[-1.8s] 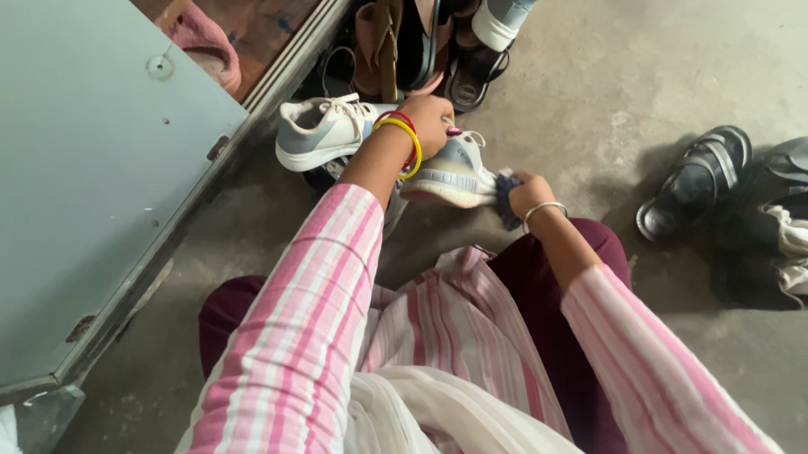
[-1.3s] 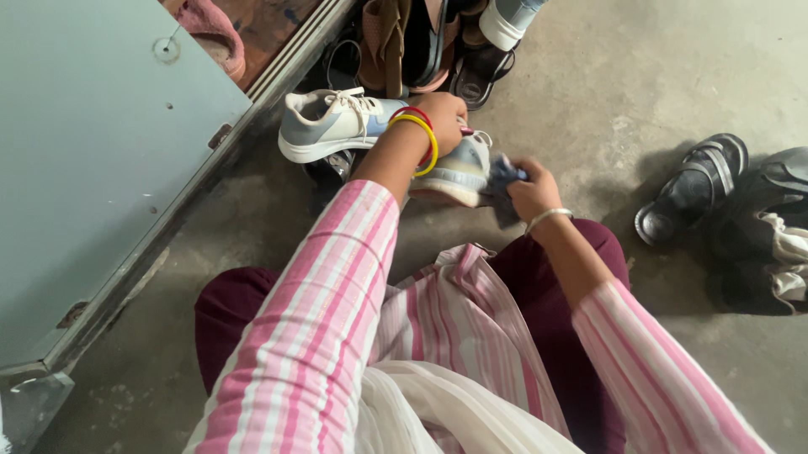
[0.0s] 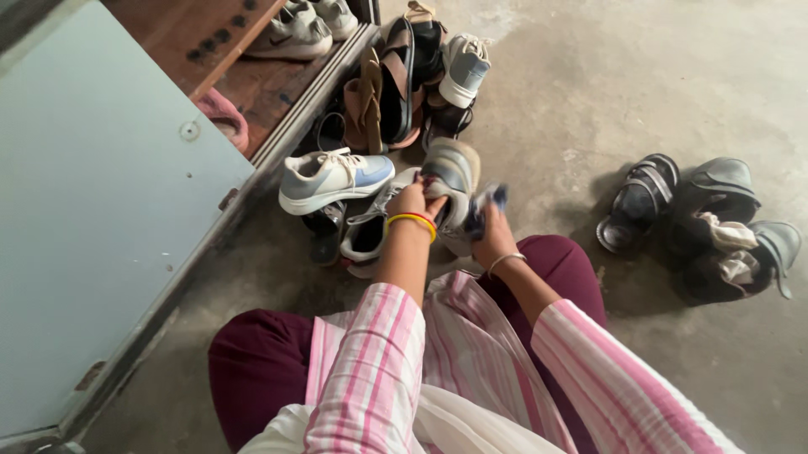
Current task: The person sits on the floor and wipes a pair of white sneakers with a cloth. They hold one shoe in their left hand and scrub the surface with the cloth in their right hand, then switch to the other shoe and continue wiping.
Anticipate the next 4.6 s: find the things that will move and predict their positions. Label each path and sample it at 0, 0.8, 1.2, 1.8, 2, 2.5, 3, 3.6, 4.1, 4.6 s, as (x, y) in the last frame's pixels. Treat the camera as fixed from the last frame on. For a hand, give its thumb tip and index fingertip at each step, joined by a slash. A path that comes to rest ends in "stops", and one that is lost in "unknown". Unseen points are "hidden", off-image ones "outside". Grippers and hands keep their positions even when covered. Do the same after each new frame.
white and grey sneaker: (451, 187) (415, 180) (419, 186) (415, 186) (435, 184) (444, 199) (422, 181) (420, 196) (416, 190) (432, 186)
dark blue patterned cloth: (484, 209) (448, 175) (452, 220) (424, 157) (469, 179) (439, 165) (484, 159) (451, 271) (444, 273) (464, 237)
left hand: (417, 174)/(425, 180) (396, 193)/(404, 198) (393, 190)/(402, 200) (412, 189)/(425, 196) (414, 192)/(427, 202) (430, 199)/(435, 205) (403, 193)/(414, 201) (382, 198)/(398, 207) (392, 202)/(403, 208) (408, 195)/(418, 205)
right hand: (478, 233)/(484, 208) (462, 212)/(460, 178) (460, 231)/(457, 210) (451, 201)/(443, 162) (464, 229)/(460, 199) (473, 203)/(453, 178) (470, 221)/(469, 198) (464, 250)/(462, 241) (462, 256)/(453, 242) (480, 222)/(474, 216)

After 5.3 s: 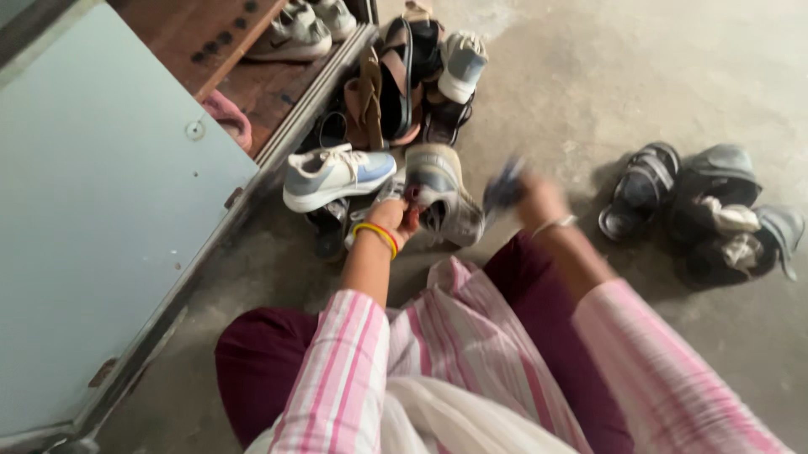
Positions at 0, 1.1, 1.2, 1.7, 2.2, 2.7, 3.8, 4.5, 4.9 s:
white and grey sneaker: (442, 193) (470, 185) (478, 195) (440, 229) (425, 232) (420, 197) (436, 207) (428, 233) (416, 239)
dark blue patterned cloth: (504, 188) (534, 173) (553, 164) (484, 202) (542, 85) (510, 101) (514, 162) (478, 188) (453, 262)
left hand: (407, 197)/(413, 196) (458, 192)/(467, 187) (464, 194)/(475, 189) (421, 198)/(419, 204) (437, 202)/(431, 197) (411, 156)/(403, 150) (431, 171)/(429, 161) (410, 249)/(405, 240) (397, 279)/(398, 278)
right hand: (523, 190)/(518, 175) (555, 180)/(550, 163) (567, 163)/(569, 151) (495, 227)/(491, 193) (545, 112)/(560, 81) (508, 159)/(519, 137) (515, 211)/(520, 192) (492, 200)/(496, 193) (472, 243)/(461, 236)

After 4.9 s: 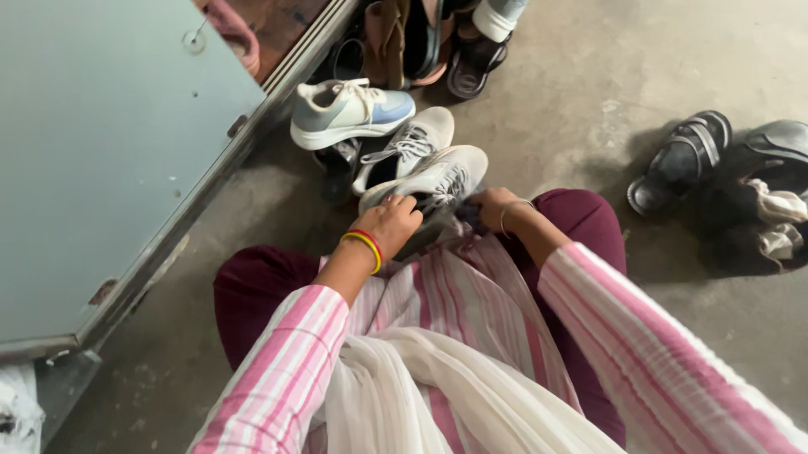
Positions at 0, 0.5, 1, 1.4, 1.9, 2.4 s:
dark blue patterned cloth: (467, 216) (466, 219) (434, 191) (625, 32) (645, 33) (601, 47)
left hand: (407, 225)/(408, 224) (400, 228)/(399, 226) (404, 231)/(400, 218) (407, 234)/(404, 217) (412, 232)/(407, 215) (403, 211)/(405, 200)
right hand: (490, 198)/(479, 189) (502, 191)/(497, 183) (492, 179)/(475, 160) (562, 90)/(579, 56) (594, 96)/(618, 64) (597, 82)/(620, 40)

